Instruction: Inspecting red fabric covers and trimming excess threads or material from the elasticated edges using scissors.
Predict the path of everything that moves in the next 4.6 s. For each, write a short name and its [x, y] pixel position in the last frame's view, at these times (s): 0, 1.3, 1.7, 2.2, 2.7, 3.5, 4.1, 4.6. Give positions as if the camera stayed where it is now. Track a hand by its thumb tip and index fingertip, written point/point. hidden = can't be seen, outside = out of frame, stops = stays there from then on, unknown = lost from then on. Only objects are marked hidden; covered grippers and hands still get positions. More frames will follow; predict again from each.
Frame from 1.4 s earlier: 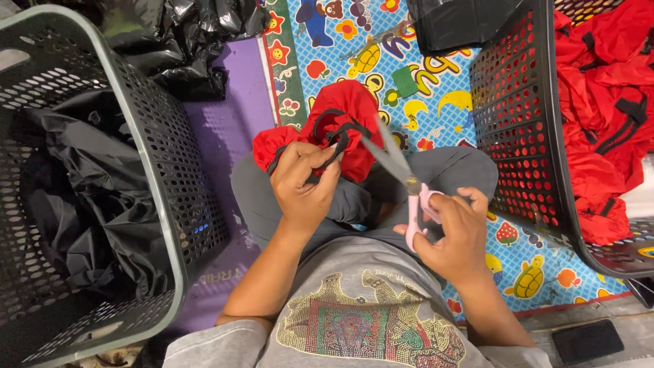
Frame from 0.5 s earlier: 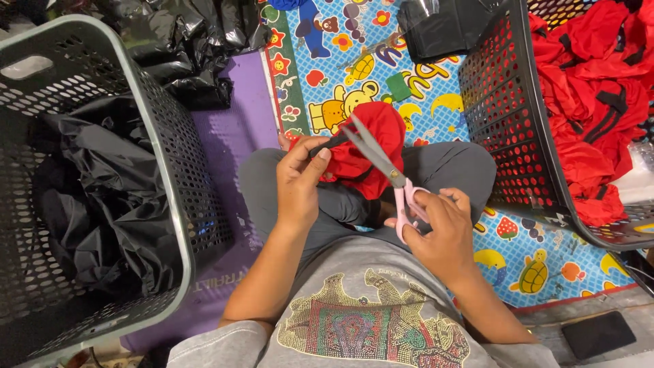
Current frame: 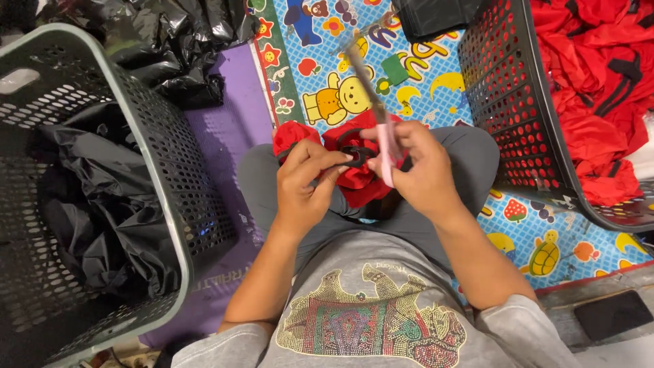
red fabric cover with black elastic edge: [345, 155] [321, 125] [330, 123] [315, 110] [349, 146] [329, 130] [361, 121] [374, 136]
pink-handled scissors: [379, 110] [390, 83] [397, 93] [390, 84] stops
left hand: [346, 161]/[350, 157] [279, 127]/[274, 116] [279, 139]/[271, 126] [303, 133]/[291, 115] [327, 137]/[322, 128] [321, 130]/[312, 123] [319, 120]/[322, 136] [350, 135]/[348, 124]
right hand: [363, 163]/[377, 137] [392, 116]/[403, 107] [404, 112]/[408, 110] [376, 117]/[380, 128] [364, 118]/[373, 114] [344, 135]/[353, 137] [379, 105]/[375, 103] [376, 117]/[373, 114]

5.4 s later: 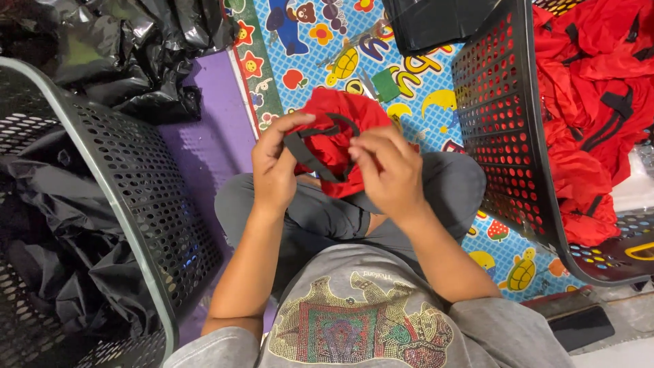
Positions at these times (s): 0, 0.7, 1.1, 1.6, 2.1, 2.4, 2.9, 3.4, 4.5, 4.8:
red fabric cover with black elastic edge: [337, 141] [349, 164] [339, 150] [348, 176] [347, 180] [338, 173] [334, 142] [347, 135] [341, 159] [332, 141]
left hand: [302, 135]/[311, 118] [326, 159]/[317, 152] [296, 144]/[303, 145] [287, 146]/[295, 153] [293, 153]/[293, 156] [288, 146]/[291, 145] [216, 133]/[221, 121] [195, 129]/[199, 109] [207, 138]/[206, 149] [276, 133]/[273, 128]
right hand: [352, 146]/[350, 143] [379, 127]/[377, 140] [407, 121]/[403, 139] [389, 142]/[385, 154] [393, 156]/[396, 155] [408, 144]/[407, 141] [468, 144]/[463, 115] [485, 142]/[478, 105] [471, 124]/[467, 130] [395, 132]/[395, 122]

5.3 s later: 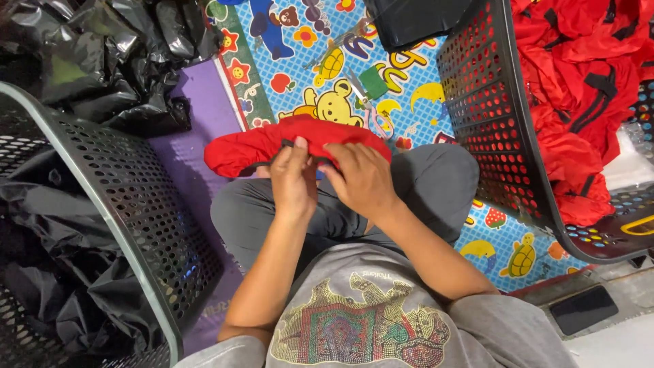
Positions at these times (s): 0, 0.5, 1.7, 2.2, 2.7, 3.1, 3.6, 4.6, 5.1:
red fabric cover with black elastic edge: [298, 143] [310, 122] [317, 129] [328, 138] [324, 134] [310, 137] [307, 144] [346, 151] [343, 166]
left hand: [298, 141]/[303, 162] [247, 139]/[262, 126] [175, 146]/[188, 130] [265, 154]/[303, 141] [317, 154]/[322, 168] [215, 154]/[232, 164] [173, 166]/[194, 175] [318, 150]/[323, 121] [267, 148]/[273, 155]
right hand: [321, 165]/[324, 144] [368, 136]/[373, 144] [449, 117]/[454, 130] [369, 131]/[370, 140] [343, 149]/[340, 151] [391, 128]/[389, 129] [421, 124]/[415, 128] [374, 157]/[372, 165] [410, 143]/[406, 135]

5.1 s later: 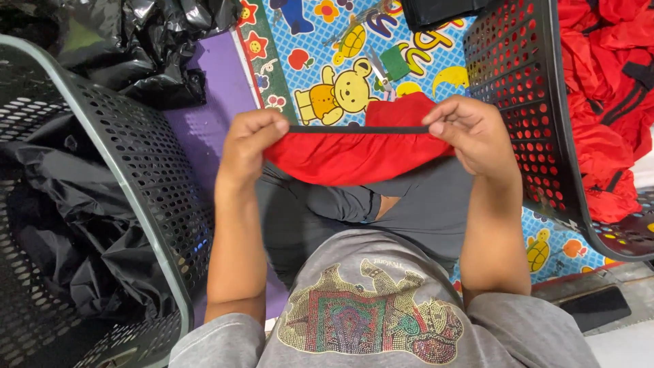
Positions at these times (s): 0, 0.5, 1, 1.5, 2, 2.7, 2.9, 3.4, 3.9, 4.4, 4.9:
red fabric cover with black elastic edge: [358, 148] [327, 155] [320, 137] [350, 164] [347, 138] [350, 165] [349, 159] [359, 156] [359, 160] [359, 163] [359, 130]
left hand: [279, 126]/[286, 134] [222, 133]/[226, 145] [197, 127]/[205, 142] [338, 136]/[330, 101] [332, 135]/[335, 150] [311, 148]/[308, 163] [301, 151]/[296, 165] [335, 150]/[311, 173] [325, 158]/[313, 177] [332, 157]/[322, 171] [344, 156]/[335, 172]
right hand: [430, 128]/[427, 119] [409, 146]/[407, 128] [418, 111]/[412, 97] [371, 140]/[364, 135] [379, 123]/[366, 133] [368, 149]/[374, 150] [388, 152]/[394, 157] [386, 152]/[389, 154] [393, 149]/[396, 149] [369, 149]/[371, 146] [355, 145]/[354, 153]

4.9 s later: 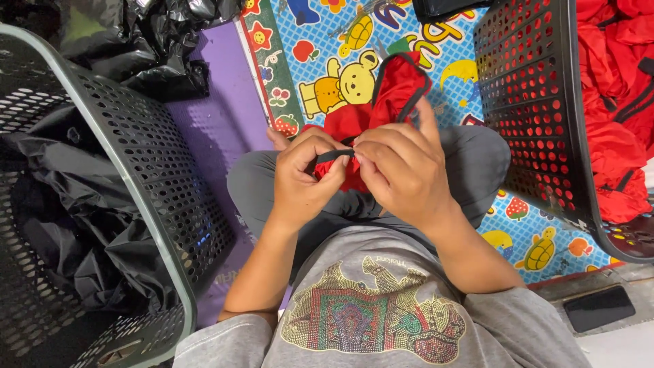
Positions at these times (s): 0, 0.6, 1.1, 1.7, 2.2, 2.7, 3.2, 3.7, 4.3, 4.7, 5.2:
red fabric cover with black elastic edge: [366, 128] [351, 158] [351, 158] [351, 173] [351, 174] [351, 176] [348, 179] [351, 180] [352, 182] [352, 179] [353, 173]
left hand: [350, 154]/[340, 170] [345, 158]/[336, 163] [349, 154]/[340, 164] [338, 159]/[332, 160] [338, 158]/[332, 157] [333, 155]/[313, 144] [335, 155]/[333, 158] [354, 166]/[348, 149] [350, 156]/[345, 137] [336, 154]/[334, 134] [341, 159]/[327, 140]
right hand: [361, 143]/[360, 151] [368, 149]/[367, 152] [360, 148]/[351, 149] [363, 143]/[354, 139] [370, 137]/[363, 144] [359, 144]/[354, 151] [349, 150]/[343, 153] [355, 141]/[353, 151] [363, 129]/[361, 140] [411, 90]/[411, 89] [397, 112]/[411, 102]

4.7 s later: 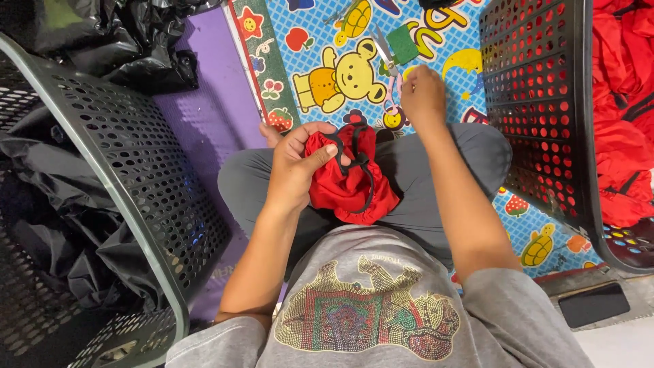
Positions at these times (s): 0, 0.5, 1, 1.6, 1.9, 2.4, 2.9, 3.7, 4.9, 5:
red fabric cover with black elastic edge: [349, 176] [350, 170] [339, 171] [323, 177] [319, 179] [319, 179] [318, 177] [305, 154] [300, 141] [300, 141]
pink-handled scissors: [391, 65] [393, 69] [377, 87] [354, 174] [358, 187] [355, 192] [355, 189] [344, 193] [348, 195] [342, 199]
left hand: [333, 150]/[330, 130] [338, 156]/[324, 136] [325, 156]/[313, 136] [314, 160]/[302, 136] [314, 162]/[303, 138] [315, 163]/[306, 140] [311, 159]/[301, 139] [299, 140]/[284, 138] [292, 138]/[282, 147] [295, 140]/[284, 148]
right hand: [410, 83]/[410, 81] [395, 104]/[409, 94] [383, 113]/[392, 109] [402, 208]/[406, 175] [424, 212]/[415, 184] [430, 205]/[421, 179] [427, 207]/[422, 181] [405, 212]/[410, 190] [385, 231]/[387, 206] [381, 235]/[383, 208]

